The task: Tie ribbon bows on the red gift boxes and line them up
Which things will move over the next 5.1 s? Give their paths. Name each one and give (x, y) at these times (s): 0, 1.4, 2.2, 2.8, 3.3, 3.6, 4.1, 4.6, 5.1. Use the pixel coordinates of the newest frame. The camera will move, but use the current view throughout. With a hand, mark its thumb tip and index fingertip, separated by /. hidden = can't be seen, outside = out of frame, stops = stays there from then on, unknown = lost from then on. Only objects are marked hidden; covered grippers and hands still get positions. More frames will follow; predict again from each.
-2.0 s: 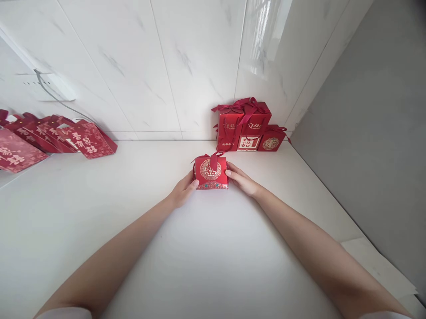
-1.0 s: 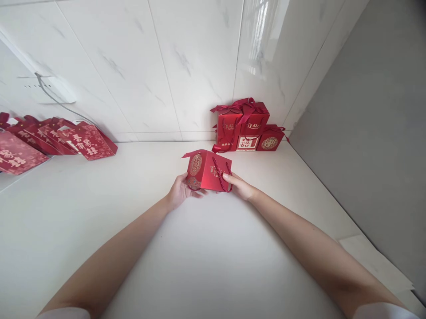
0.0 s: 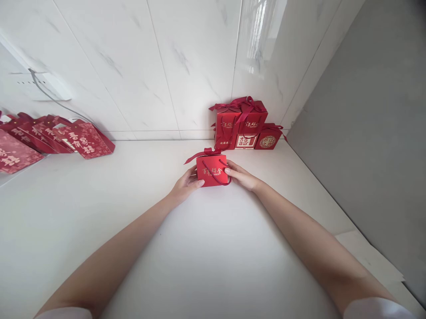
red gift box with gold emblem and ribbon: (212, 170) (203, 168) (204, 168) (207, 169) (211, 162) (206, 168) (199, 166) stops
left hand: (204, 181)/(202, 166) (190, 171)/(212, 177) (189, 170)/(213, 175) (191, 170)/(213, 177) (193, 171)/(201, 169) (195, 173)/(202, 169) (183, 167)/(200, 169) (179, 164)/(204, 171) (181, 163)/(205, 172)
right hand: (225, 169)/(217, 160) (219, 163)/(209, 174) (218, 164)/(207, 170) (224, 159)/(206, 172) (221, 167)/(221, 152) (217, 175)/(219, 151) (220, 170)/(217, 154) (217, 172)/(208, 175) (217, 171)/(208, 174)

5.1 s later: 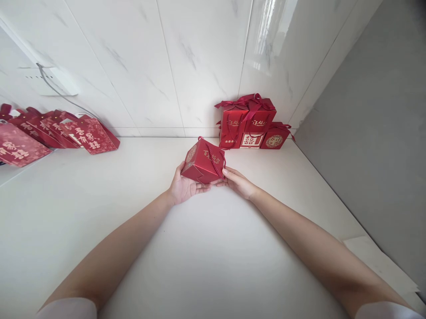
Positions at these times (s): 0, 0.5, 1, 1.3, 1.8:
red gift box with gold emblem and ribbon: (204, 161) (205, 162) (210, 164) (202, 161) (217, 169)
left hand: (185, 161)/(209, 170) (187, 161)/(211, 171) (207, 181)/(196, 163) (207, 179)/(187, 160) (196, 179)/(202, 177)
right hand: (222, 170)/(213, 172) (224, 166)/(215, 173) (231, 163)/(224, 155) (215, 175)/(221, 159) (239, 156)/(226, 154)

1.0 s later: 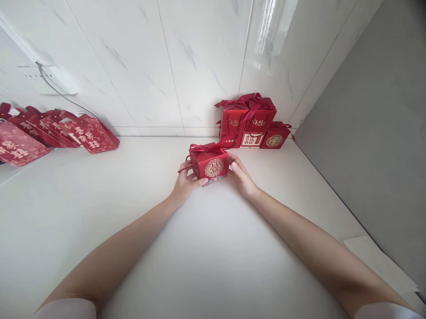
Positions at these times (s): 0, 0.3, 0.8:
red gift box with gold emblem and ribbon: (210, 163) (201, 160) (217, 168)
left hand: (206, 180)/(196, 163) (207, 179)/(187, 159) (196, 179)/(202, 176)
right hand: (231, 163)/(224, 155) (215, 175)/(220, 159) (239, 155)/(226, 153)

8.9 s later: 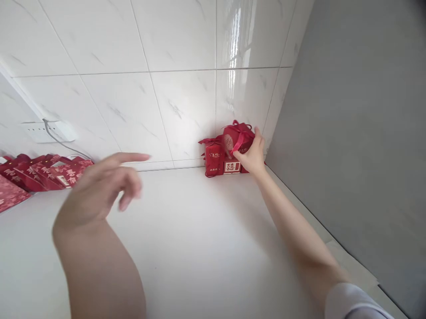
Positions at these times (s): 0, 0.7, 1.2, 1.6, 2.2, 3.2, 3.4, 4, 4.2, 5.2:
red gift box with satin ribbon bow: (238, 140) (215, 225) (215, 225) (215, 226) (215, 225) (210, 237) (211, 238) (212, 241) (211, 240) (207, 244)
left hand: (139, 163)/(149, 156) (206, 216)/(203, 205) (210, 227)/(199, 215) (209, 204)/(198, 212) (207, 230)/(194, 247) (196, 247)/(181, 266) (195, 252)/(178, 271) (202, 257)/(195, 271) (196, 251)/(189, 266) (187, 230)/(178, 247)
right hand: (236, 152)/(257, 127) (230, 203)/(222, 200) (225, 220)/(227, 221) (221, 206)/(228, 216) (223, 209)/(230, 219) (219, 219)/(227, 231) (218, 223)/(228, 232) (220, 228)/(225, 235) (220, 227)/(226, 234) (217, 224)/(215, 234)

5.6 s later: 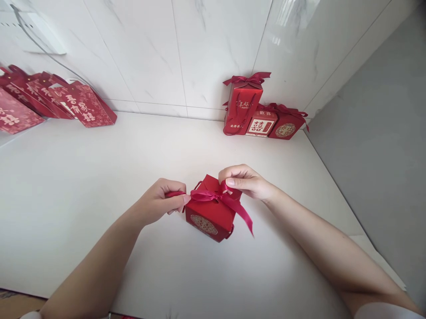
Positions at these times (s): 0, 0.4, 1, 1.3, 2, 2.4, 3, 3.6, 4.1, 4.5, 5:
red gift box with satin ribbon bow: (212, 207) (210, 210) (212, 210) (212, 210) (201, 206) (199, 203) (194, 202) (192, 204) (191, 210) stops
left hand: (188, 198)/(173, 208) (190, 191)/(185, 199) (201, 204)/(195, 204) (195, 200)/(191, 200) (186, 185)/(187, 202) (185, 183)/(188, 199) (183, 176)/(169, 199) (183, 177)/(163, 199) (185, 182)/(173, 203) (182, 179)/(185, 197) (187, 179)/(195, 188)
right hand: (224, 183)/(227, 192) (224, 195)/(228, 197) (220, 198)/(222, 194) (221, 184)/(222, 183) (218, 223)/(226, 238) (215, 219)/(221, 230) (214, 206)/(216, 216) (226, 207)/(222, 224) (223, 214)/(223, 227) (205, 216)/(213, 224) (213, 207)/(211, 212)

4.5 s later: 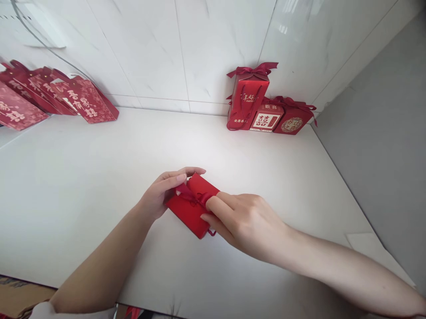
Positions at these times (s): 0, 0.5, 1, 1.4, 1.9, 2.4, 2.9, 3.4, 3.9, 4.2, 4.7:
red gift box with satin ribbon bow: (195, 206) (197, 204) (201, 205) (202, 203) (203, 203) (201, 201) (203, 201) (206, 202) (208, 206) stops
left hand: (186, 175)/(189, 193) (191, 175)/(199, 184) (199, 180)/(195, 198) (198, 177)/(197, 196) (196, 179)/(188, 199) (187, 177)/(185, 196) (198, 204)/(198, 197) (202, 196)/(202, 197) (203, 200)/(207, 198) (204, 201)/(207, 200) (199, 196)/(205, 198)
right hand: (210, 212)/(218, 220) (217, 203)/(215, 208) (227, 202)/(225, 209) (227, 200)/(230, 216) (227, 201)/(233, 218) (226, 200)/(231, 216) (222, 200)/(218, 203) (212, 197)/(209, 197) (215, 194)/(213, 198) (211, 199)/(215, 199) (212, 195)/(212, 199)

